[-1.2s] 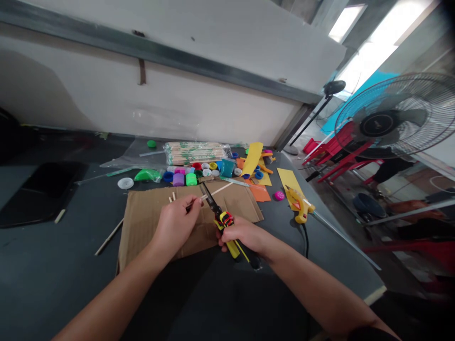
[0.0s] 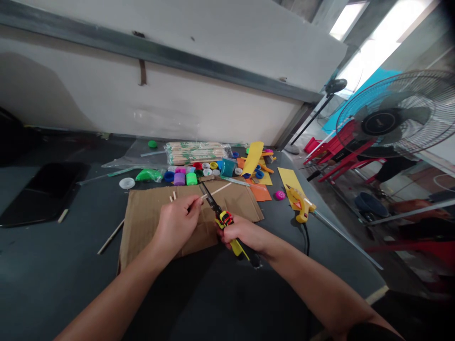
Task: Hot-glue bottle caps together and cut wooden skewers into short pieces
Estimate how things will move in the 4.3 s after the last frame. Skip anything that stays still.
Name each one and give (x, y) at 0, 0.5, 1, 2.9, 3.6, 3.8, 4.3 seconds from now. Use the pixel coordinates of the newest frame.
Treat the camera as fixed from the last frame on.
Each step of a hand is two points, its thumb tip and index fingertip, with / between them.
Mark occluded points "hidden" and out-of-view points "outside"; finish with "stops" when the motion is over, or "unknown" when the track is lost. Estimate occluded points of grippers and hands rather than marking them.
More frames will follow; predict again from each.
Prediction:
yellow and black snips: (225, 220) (232, 209) (227, 206) (222, 202) stops
bunch of short wooden skewer pieces: (200, 200) (199, 196) (199, 198) (178, 187) (220, 209) (226, 212) (227, 214)
wooden skewer: (219, 189) hidden hidden (192, 131) (233, 208) (234, 208) (237, 209)
left hand: (200, 200)/(201, 211) (200, 197)/(200, 207) (195, 200)/(199, 207) (176, 186)/(182, 199) (225, 209)/(224, 218) (232, 215)/(234, 222) (233, 221)/(234, 226)
right hand: (224, 241)/(221, 231) (230, 227)/(226, 216) (226, 219)/(232, 202) (197, 135)/(194, 137) (225, 213)/(229, 210) (231, 212)/(234, 206) (231, 212)/(230, 209)

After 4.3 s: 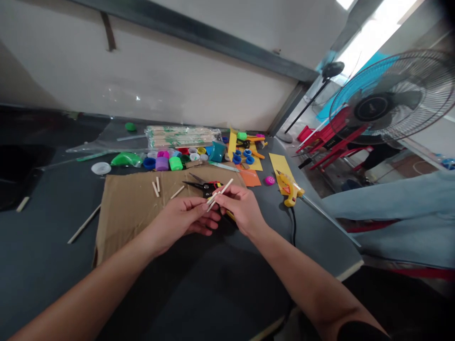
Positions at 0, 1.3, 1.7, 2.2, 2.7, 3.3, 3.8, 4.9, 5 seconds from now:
yellow and black snips: (210, 189) (210, 189) (210, 189) (210, 189) (210, 189) (224, 191) (216, 206) stops
bunch of short wooden skewer pieces: (211, 199) (205, 195) (205, 198) (206, 195) (204, 197) (179, 179) (175, 180) (181, 181) (182, 180)
wooden skewer: (221, 193) (214, 188) (214, 188) (215, 188) (212, 193) (186, 173) (185, 171) (190, 175) (192, 174)
left hand: (216, 205)/(219, 211) (208, 202)/(211, 209) (212, 205)/(211, 211) (208, 201)/(206, 213) (209, 204)/(209, 215) (184, 184)/(185, 193) (176, 180)/(181, 190) (173, 189)/(179, 191) (175, 189)/(179, 191)
right hand: (215, 197)/(214, 194) (206, 189)/(207, 192) (209, 188)/(210, 192) (205, 191)/(204, 193) (203, 191)/(204, 194) (223, 207)/(221, 185) (215, 221)/(211, 210) (210, 220)/(204, 211) (210, 220)/(204, 211)

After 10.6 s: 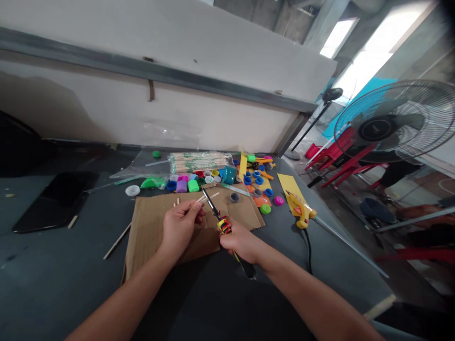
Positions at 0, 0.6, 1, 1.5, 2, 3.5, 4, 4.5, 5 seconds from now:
left hand: (203, 203)/(205, 210) (203, 203)/(206, 209) (205, 204)/(207, 210) (203, 205)/(205, 214) (204, 205)/(206, 211) (202, 204)/(200, 215) (198, 203)/(200, 214) (202, 204)/(196, 218) (196, 201)/(199, 211)

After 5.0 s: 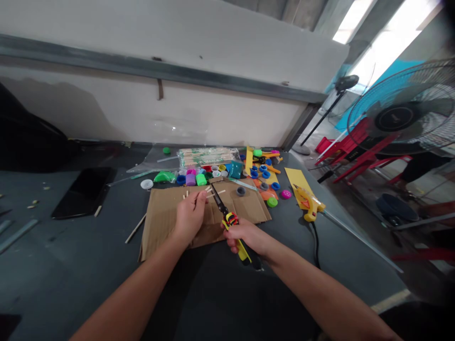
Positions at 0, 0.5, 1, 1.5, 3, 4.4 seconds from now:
yellow and black snips: (230, 221) (229, 222) (236, 218) (235, 218) (235, 218) (242, 209)
left hand: (204, 193)/(207, 202) (204, 192)/(207, 203) (208, 194)/(210, 204) (210, 197)/(212, 202) (212, 198)/(214, 202) (202, 193)/(205, 199)
right hand: (227, 237)/(223, 227) (229, 239)/(220, 230) (234, 236)/(228, 225) (233, 235)/(228, 224) (234, 234)/(227, 227) (238, 223)/(240, 209)

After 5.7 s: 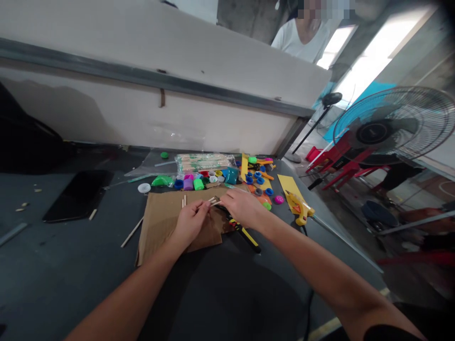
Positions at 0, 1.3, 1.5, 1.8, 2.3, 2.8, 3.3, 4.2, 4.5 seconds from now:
yellow and black snips: (234, 224) (234, 224) (234, 224) (236, 216) (249, 220) (238, 227) stops
bunch of short wooden skewer pieces: (210, 201) (204, 196) (205, 196) (204, 197) (202, 198) (205, 200) (203, 198) stops
wooden skewer: (215, 203) (207, 198) stops
left hand: (210, 203)/(210, 215) (203, 199)/(206, 209) (204, 199)/(207, 208) (205, 199)/(207, 206) (205, 199)/(206, 206) (207, 202)/(207, 209) (204, 200)/(206, 207) stops
right hand: (221, 204)/(223, 206) (223, 192)/(223, 197) (228, 192)/(223, 190) (231, 225)/(233, 205) (244, 231)/(238, 221) (233, 238)/(230, 233) stops

